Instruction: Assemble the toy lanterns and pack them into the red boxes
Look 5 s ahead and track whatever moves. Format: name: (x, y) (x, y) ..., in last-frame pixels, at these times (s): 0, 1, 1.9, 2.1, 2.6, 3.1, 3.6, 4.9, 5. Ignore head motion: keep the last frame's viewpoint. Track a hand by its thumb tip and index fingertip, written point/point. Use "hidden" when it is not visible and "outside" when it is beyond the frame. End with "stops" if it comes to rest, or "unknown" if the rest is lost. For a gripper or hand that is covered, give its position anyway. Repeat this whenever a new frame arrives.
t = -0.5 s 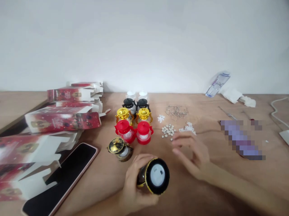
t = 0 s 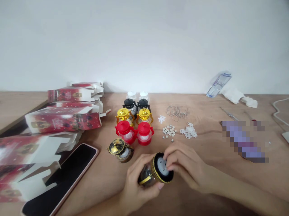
antique gold toy lantern: (156, 170) (156, 168) (157, 170) (159, 174) (162, 177) (162, 179) (160, 173) stops
small white battery cover: (163, 165) (161, 163) (163, 165) (166, 170) (169, 174) (171, 172) (189, 129) hidden hidden
left hand: (163, 182)/(158, 160) (161, 182)/(157, 160) (163, 184)/(159, 161) (166, 191)/(162, 163) (167, 195)/(164, 166) (168, 199)/(164, 164) (165, 192)/(161, 161) stops
right hand: (174, 163)/(171, 169) (163, 154)/(163, 160) (163, 164)/(164, 164) (166, 168)/(168, 168) (169, 166)/(171, 173) (177, 163)/(177, 170) (193, 129)/(193, 133) (163, 199)/(168, 185) (164, 202)/(170, 185)

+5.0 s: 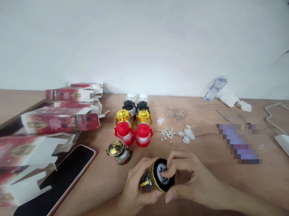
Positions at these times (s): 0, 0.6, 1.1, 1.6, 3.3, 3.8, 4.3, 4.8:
antique gold toy lantern: (157, 176) (158, 181) (155, 173) (156, 179) (165, 174) (165, 167) (153, 158) (155, 158)
left hand: (164, 195)/(159, 165) (165, 201)/(160, 167) (161, 187)/(158, 164) (157, 171)/(157, 162) (160, 186)/(162, 166) (157, 175)/(155, 158) (151, 169)/(144, 154) (159, 193)/(168, 184)
right hand: (163, 204)/(168, 187) (163, 189)/(169, 187) (165, 169)/(167, 173) (158, 149)/(156, 152) unknown

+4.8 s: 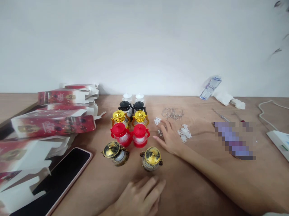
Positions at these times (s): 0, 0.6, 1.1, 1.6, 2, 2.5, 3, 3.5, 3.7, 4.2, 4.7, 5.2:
antique gold toy lantern: (152, 158) (144, 152) (145, 152) (145, 152) (145, 152) (145, 152) (145, 152) (145, 152) (145, 152) (145, 152) (145, 152) (148, 148)
pile of silver button batteries: (160, 134) (160, 133) (160, 134) (160, 135) hidden hidden hidden hidden (165, 142) (168, 141) (166, 141) (162, 137)
left hand: (156, 193)/(165, 183) (152, 184)/(159, 169) (151, 186)/(158, 178) (151, 186)/(159, 178) (151, 186)/(159, 179) (151, 186)/(159, 179) (151, 186)/(159, 179) (150, 186)/(159, 179) (150, 186)/(159, 179) (152, 185)/(158, 180) (160, 188)/(162, 187) (152, 167)/(156, 152)
right hand: (155, 135)/(157, 127) (157, 134)/(159, 132) (158, 134)/(158, 133) (158, 134)/(158, 134) (157, 134)/(159, 135) (155, 133)/(158, 137) (155, 134)/(158, 138) (158, 133)/(160, 137) (172, 135)/(170, 132) (184, 131)/(181, 130) (161, 142)/(165, 131) (161, 138)/(158, 138)

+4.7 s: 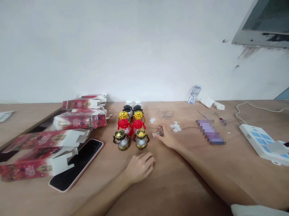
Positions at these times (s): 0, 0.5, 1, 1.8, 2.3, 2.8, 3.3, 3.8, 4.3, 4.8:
antique gold toy lantern: (141, 139) (144, 136) (141, 143) (149, 146) (145, 154) (148, 155) (148, 154) (143, 153) (145, 156) (146, 156)
left hand: (152, 162)/(154, 163) (146, 145)/(148, 133) (141, 148)/(142, 143) (149, 157)/(136, 157) (149, 159)/(148, 143) (150, 161)/(150, 147) (148, 160)/(151, 149) (141, 160)/(147, 150) (142, 164)/(149, 153) (143, 165)/(150, 154)
right hand: (154, 134)/(157, 127) (154, 132)/(152, 132) (155, 132)/(151, 132) (169, 140)/(168, 140) (156, 164)/(154, 166) (156, 159)/(152, 160) (157, 157)/(152, 156) (165, 140)/(164, 138) (168, 138)/(166, 138) (157, 159)/(154, 159)

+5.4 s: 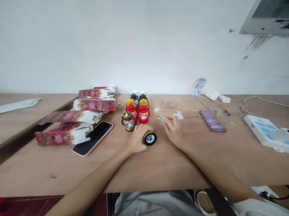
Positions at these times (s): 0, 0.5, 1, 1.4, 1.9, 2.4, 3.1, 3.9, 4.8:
small white battery cover: hidden hidden hidden hidden hidden hidden hidden (178, 119) (163, 122)
left hand: (145, 142)/(153, 133) (145, 143)/(153, 133) (146, 144)/(154, 135) (146, 144)/(154, 135) (149, 141)/(153, 133) (149, 141)/(154, 133) (147, 143)/(153, 134) (155, 139)/(152, 129) (155, 140)/(153, 131)
right hand: (164, 124)/(162, 124) (166, 124)/(165, 124) (167, 123)/(167, 122) (168, 124)/(167, 124) (155, 137)/(154, 138) (156, 136)/(153, 137) (153, 137)/(155, 133) (178, 120)/(177, 120) (163, 123)/(162, 120)

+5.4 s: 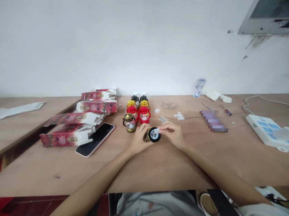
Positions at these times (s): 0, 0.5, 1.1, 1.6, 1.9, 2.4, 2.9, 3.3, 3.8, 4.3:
small white battery cover: (158, 130) (156, 133) (155, 132) (153, 134) (154, 134) (154, 135) (154, 136) (154, 137) (155, 137) (155, 140)
right hand: (159, 131)/(159, 130) (158, 133)/(156, 132) (159, 136)/(154, 134) (158, 137)/(153, 137) (158, 137)/(153, 137) (158, 137)/(154, 135) (155, 140)/(157, 124) (153, 140)/(155, 131) (153, 146)/(153, 140) (153, 145)/(153, 141)

